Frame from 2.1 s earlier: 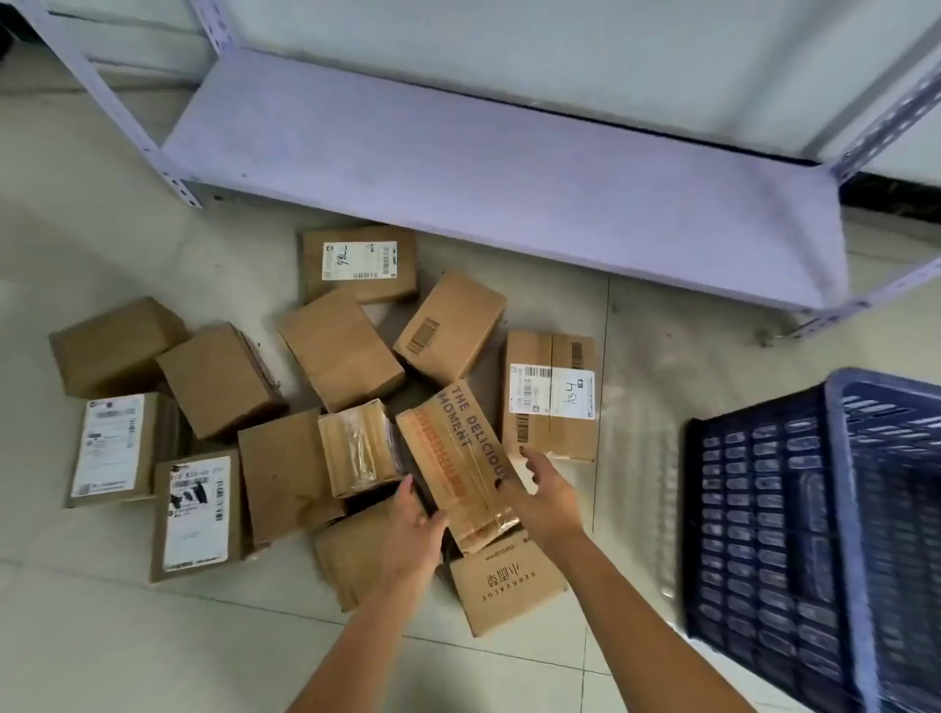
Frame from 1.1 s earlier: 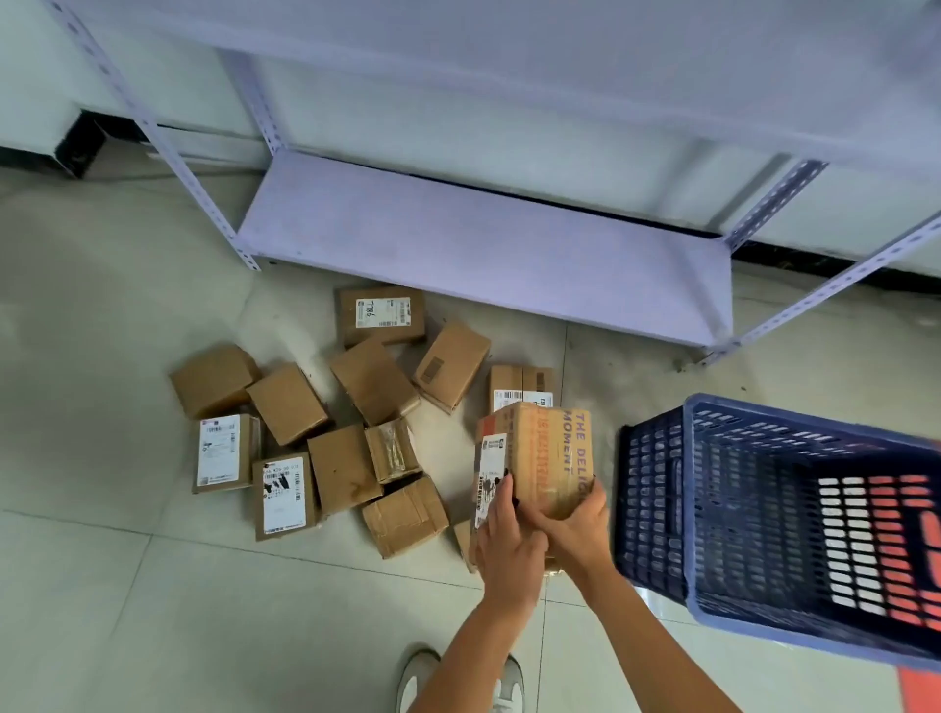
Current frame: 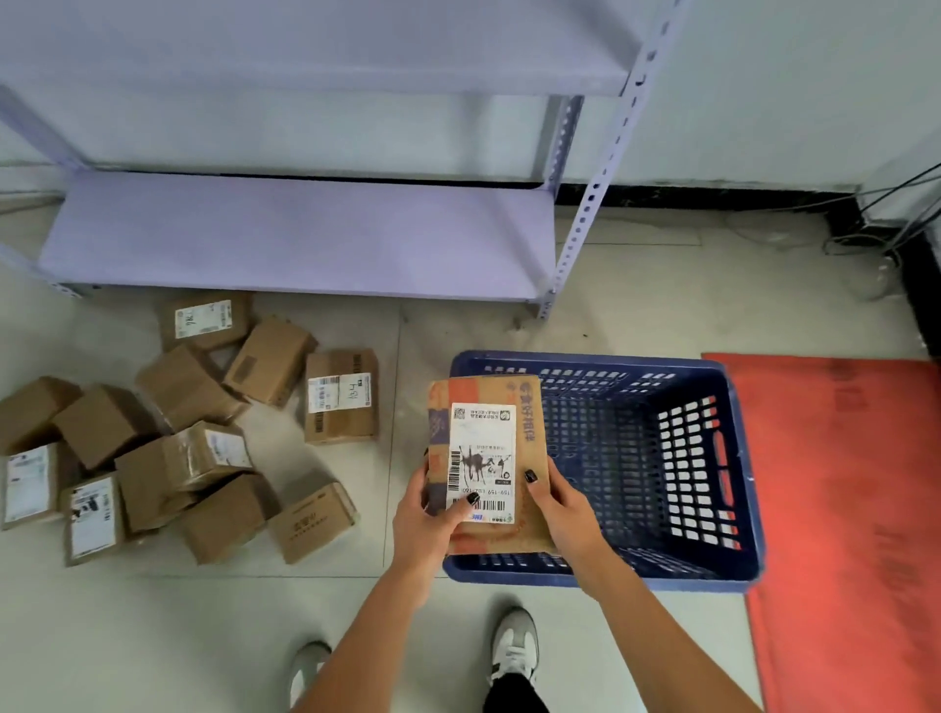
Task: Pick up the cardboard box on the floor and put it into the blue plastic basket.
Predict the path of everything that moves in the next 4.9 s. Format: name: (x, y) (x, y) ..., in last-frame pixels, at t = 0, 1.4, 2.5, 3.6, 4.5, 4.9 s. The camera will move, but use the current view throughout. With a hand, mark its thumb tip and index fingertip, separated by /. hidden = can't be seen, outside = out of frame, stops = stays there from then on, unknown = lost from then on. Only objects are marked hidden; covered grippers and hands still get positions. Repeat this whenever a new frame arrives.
cardboard box with orange and blue print: (488, 463) (503, 432) (490, 449) stops
cardboard box marked A34: (341, 394) (341, 394) (341, 394) (343, 394) (289, 372) (412, 377)
left hand: (478, 503)/(446, 462) (493, 465)/(466, 431) (304, 446)/(281, 405) (326, 406)/(311, 384) (255, 404)/(220, 347) (389, 416)/(343, 347)
right hand: (525, 478)/(535, 453) (505, 465)/(535, 441) (323, 442)/(380, 395) (339, 408)/(369, 381) (283, 398)/(334, 346) (412, 405)/(466, 350)

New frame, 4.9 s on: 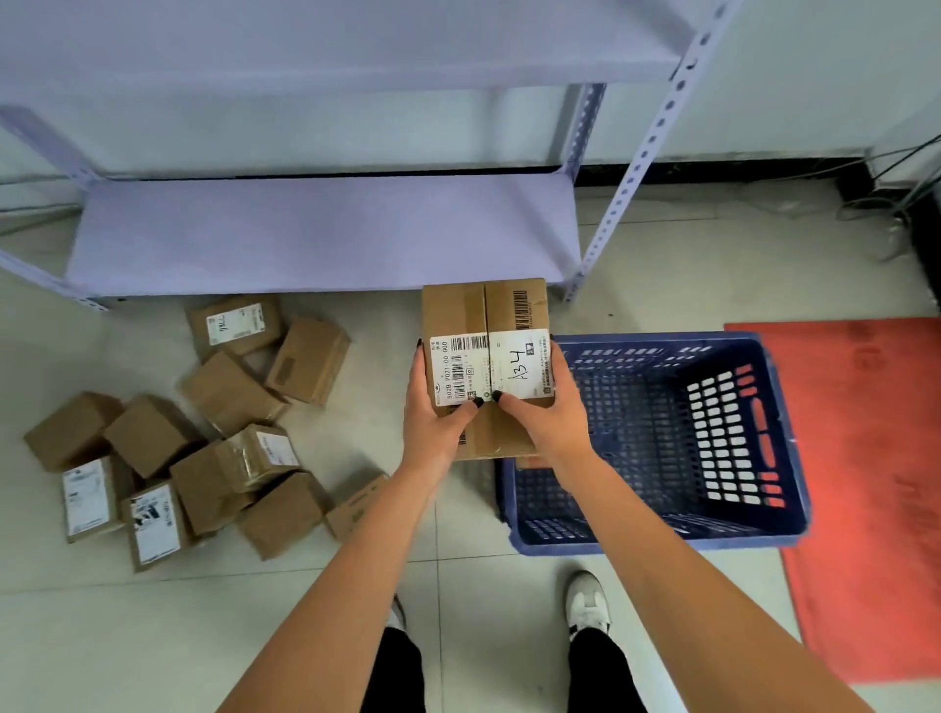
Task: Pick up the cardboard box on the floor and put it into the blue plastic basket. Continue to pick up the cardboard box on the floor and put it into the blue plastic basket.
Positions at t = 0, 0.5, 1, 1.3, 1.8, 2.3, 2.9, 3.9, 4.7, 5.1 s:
cardboard box marked A34: (488, 368) (602, 408) (564, 424) (555, 416) (561, 409) (554, 413) stops
cardboard box with white and light blue label: (231, 393) (231, 393) (231, 393) (231, 393) (231, 393) (231, 393) (231, 393) (214, 388) (412, 368) (647, 392)
left hand: (478, 406)/(426, 344) (602, 433)/(559, 384) (556, 432)/(522, 405) (547, 423)/(514, 398) (560, 427)/(524, 402) (469, 399)/(435, 368) (226, 432)/(211, 407) (191, 401)/(189, 394) (382, 361)/(367, 339) (608, 371)/(612, 374)
right hand: (500, 394)/(542, 339) (626, 421)/(640, 380) (582, 434)/(599, 401) (567, 428)/(591, 394) (574, 431)/(594, 393) (476, 419)/(503, 372) (237, 432)/(289, 392) (205, 382)/(221, 370) (418, 366)/(442, 352) (704, 357)/(699, 339)

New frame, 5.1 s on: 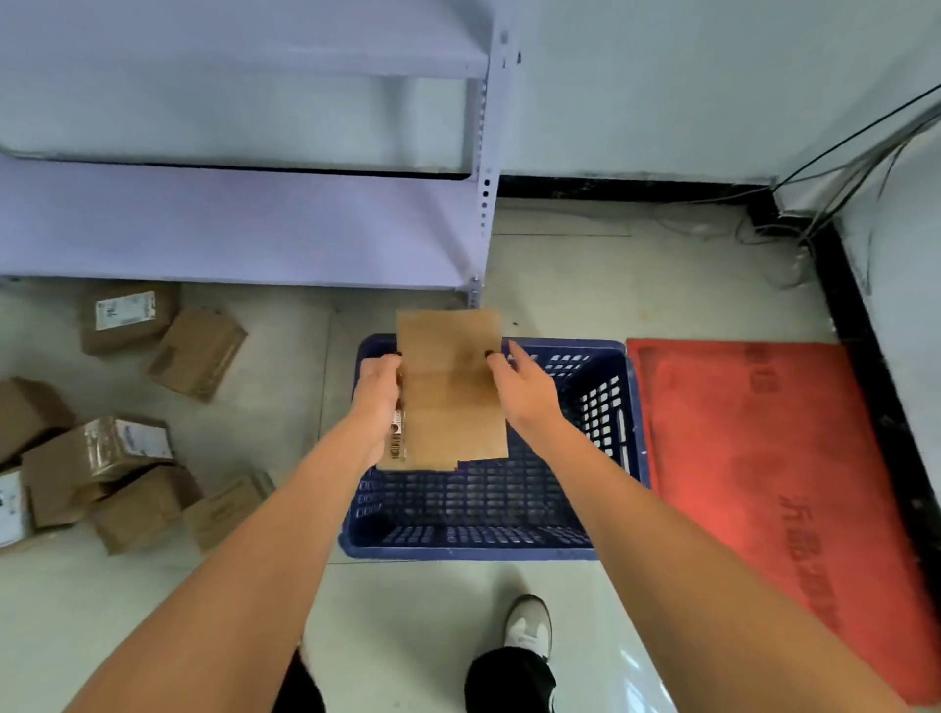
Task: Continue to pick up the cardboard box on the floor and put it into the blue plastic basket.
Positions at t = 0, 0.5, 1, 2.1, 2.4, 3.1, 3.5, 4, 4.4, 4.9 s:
cardboard box with white and light blue label: (450, 387) (502, 403) (508, 400) (489, 412) (489, 412) (488, 419) stops
left hand: (398, 361)/(406, 366) (447, 383)/(462, 387) (475, 398)/(475, 388) (493, 432)/(474, 408) (487, 423)/(471, 401) (454, 388)/(438, 365) (241, 375)/(227, 349) (48, 383)/(54, 361) (114, 384)/(113, 368) (170, 340)/(173, 331)
right hand: (489, 351)/(506, 336) (555, 375)/(557, 401) (541, 390)/(545, 408) (502, 424)/(513, 409) (498, 429)/(509, 413) (470, 401)/(490, 374) (294, 383)/(331, 353) (72, 381)/(130, 355) (126, 400)/(166, 376) (200, 351)/(234, 339)

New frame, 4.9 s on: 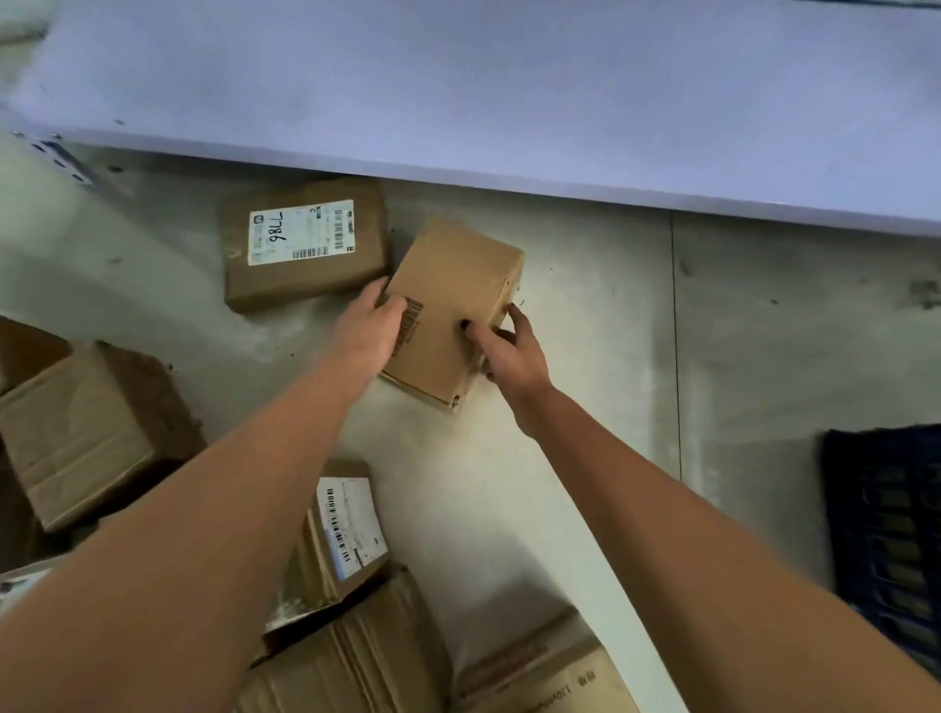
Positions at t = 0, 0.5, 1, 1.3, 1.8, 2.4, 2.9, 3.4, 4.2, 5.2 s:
cardboard box with printed barcode and large label: (448, 310) (517, 380) outside hidden hidden hidden outside outside outside outside
left hand: (402, 295)/(394, 277) (455, 381)/(443, 341) unknown
right hand: (465, 324)/(505, 305) (552, 407)/(599, 350) unknown

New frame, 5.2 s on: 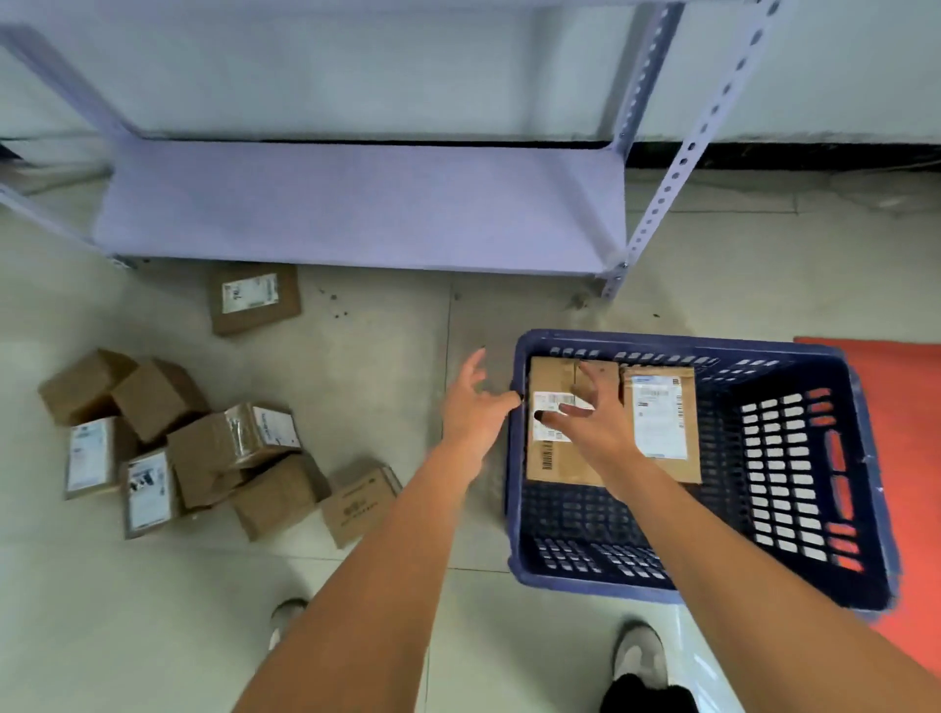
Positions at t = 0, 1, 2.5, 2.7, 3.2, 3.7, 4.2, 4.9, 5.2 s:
creased cardboard box with yellow-marked label: (279, 495) (279, 495) (334, 452) (436, 441) (712, 430) (746, 490) (794, 510) (750, 439) (715, 420)
left hand: (521, 397)/(486, 347) (162, 504)/(161, 483) (255, 435)/(260, 439) (345, 403)/(362, 403) (673, 448)/(664, 411) (705, 479)/(702, 442) (772, 487)/(760, 428) (751, 444)/(728, 412) (728, 432)/(698, 404)
right hand: (535, 415)/(574, 363) (209, 492)/(246, 452) (391, 418)/(387, 446) (500, 399)/(491, 418) (776, 457)/(788, 401) (801, 546)/(798, 505) (811, 546)/(824, 513) (762, 469)/(776, 449) (726, 448)/(728, 423)

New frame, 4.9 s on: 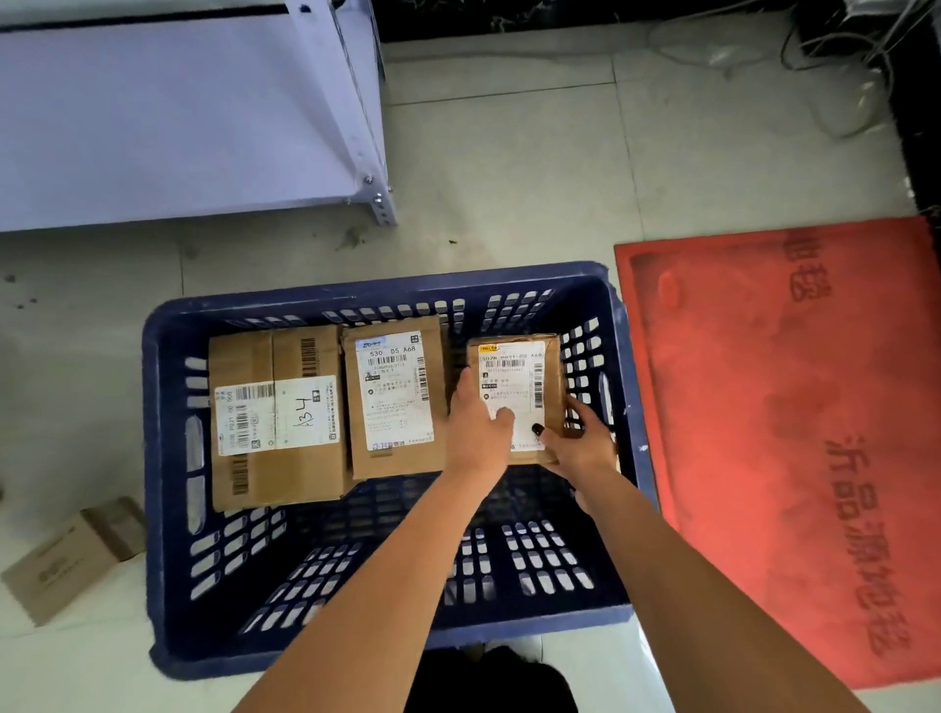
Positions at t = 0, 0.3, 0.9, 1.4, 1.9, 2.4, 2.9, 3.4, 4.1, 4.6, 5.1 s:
creased cardboard box with yellow-marked label: (516, 397) (497, 370) (496, 368) (489, 380) stops
stained cardboard box with white label: outside outside outside outside outside outside outside outside outside outside (222, 498)
left hand: (501, 410)/(481, 368) (501, 388)/(472, 355) (500, 387)/(472, 363) (410, 381)/(384, 323) outside outside outside outside outside outside (83, 482)/(135, 418)
right hand: (532, 432)/(559, 399) (513, 403)/(521, 369) (496, 391)/(518, 364) (444, 387)/(467, 316) outside outside outside outside outside outside (200, 481)/(286, 379)

